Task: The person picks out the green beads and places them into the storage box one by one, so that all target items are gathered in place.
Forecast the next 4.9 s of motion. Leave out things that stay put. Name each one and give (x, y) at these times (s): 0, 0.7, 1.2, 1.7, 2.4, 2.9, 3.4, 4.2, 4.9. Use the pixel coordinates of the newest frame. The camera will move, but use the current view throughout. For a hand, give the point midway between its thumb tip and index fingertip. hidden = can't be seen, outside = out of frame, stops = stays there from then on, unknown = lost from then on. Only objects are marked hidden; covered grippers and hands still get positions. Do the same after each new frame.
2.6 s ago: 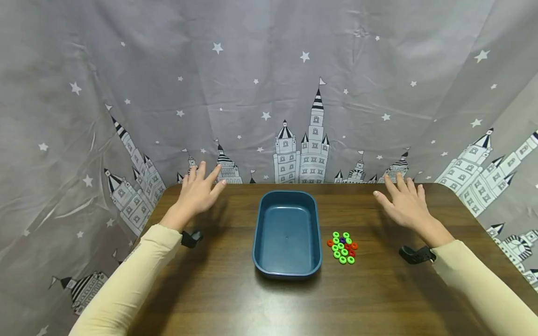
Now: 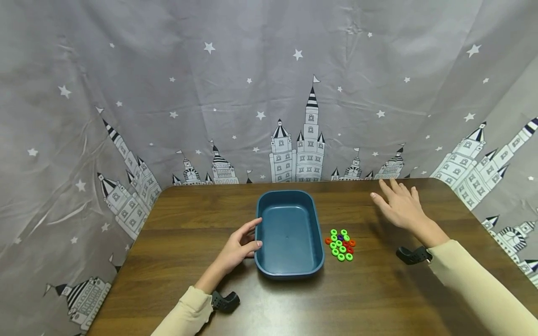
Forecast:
green ring bead: (344, 232) (344, 232) (344, 232) (344, 232) (344, 232) (344, 232) (346, 229) (341, 217) (299, 221)
right hand: (365, 186) (359, 195) (345, 211) (336, 227) (334, 232) (334, 232) (335, 229) (330, 218) (288, 222)

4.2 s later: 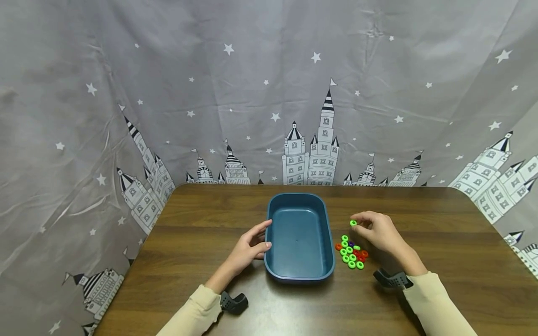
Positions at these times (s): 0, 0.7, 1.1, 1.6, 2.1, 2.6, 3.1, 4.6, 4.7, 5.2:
green ring bead: (353, 223) (311, 225) (294, 236) (285, 247) (287, 254) stops
right hand: (342, 223) (299, 225) (281, 236) (273, 248) (276, 256) (276, 256) (276, 255) (335, 234) stops

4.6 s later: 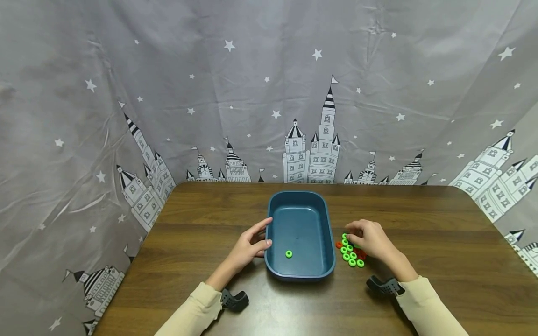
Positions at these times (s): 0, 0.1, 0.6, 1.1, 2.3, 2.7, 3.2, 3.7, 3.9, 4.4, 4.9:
green ring bead: (345, 236) (345, 236) (345, 236) (345, 235) (332, 221) (308, 225) (289, 238) (289, 244) (289, 245) (291, 247) (290, 251)
right hand: (336, 232) (335, 233) (334, 234) (334, 235) (320, 221) (296, 225) (277, 238) (278, 243) (278, 245) (280, 248) (279, 252)

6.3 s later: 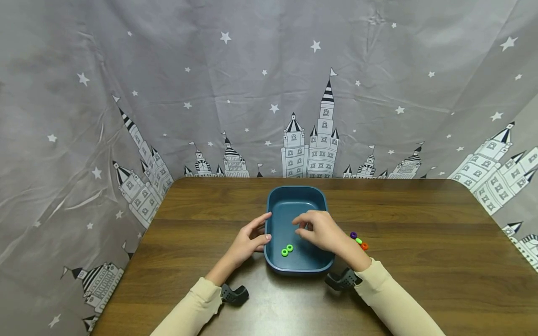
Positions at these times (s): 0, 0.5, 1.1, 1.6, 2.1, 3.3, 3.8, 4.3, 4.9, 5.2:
green ring bead: (358, 241) (358, 241) (358, 241) (360, 238) (360, 235) (361, 233) (356, 224) (342, 218) (313, 217) (299, 223)
right hand: (285, 227) (324, 219) (348, 235) (348, 236) (348, 237) (349, 233) (345, 223) (330, 217) (300, 218) (287, 223)

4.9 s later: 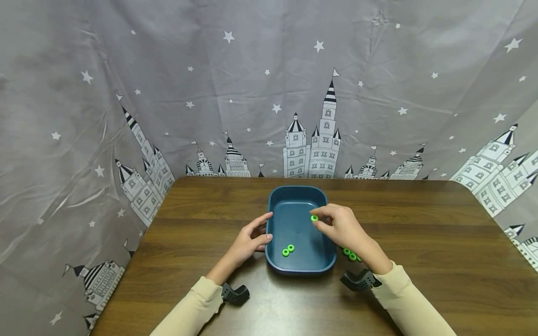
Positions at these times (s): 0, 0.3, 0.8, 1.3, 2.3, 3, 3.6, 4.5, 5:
green ring bead: (314, 217) (301, 223) (288, 230) (289, 234) (293, 240) (291, 242) stops
right hand: (302, 218) (288, 223) (275, 230) (276, 235) (282, 241) (282, 242) (281, 242) (311, 215) (333, 228)

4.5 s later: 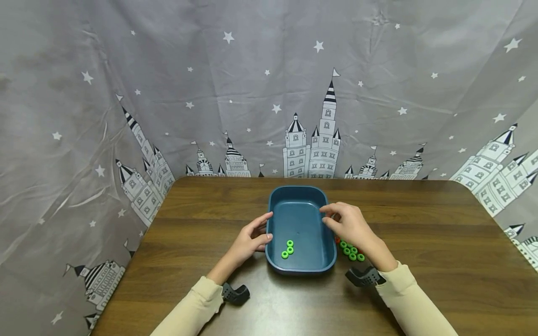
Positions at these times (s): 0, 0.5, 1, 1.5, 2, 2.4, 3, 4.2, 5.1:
green ring bead: (342, 238) (342, 238) (342, 238) (343, 237) (342, 237) (343, 237) (344, 224) (300, 227) (294, 237)
right hand: (311, 215) (333, 227) (333, 235) (333, 237) (332, 237) (332, 237) (333, 224) (289, 227) (283, 239)

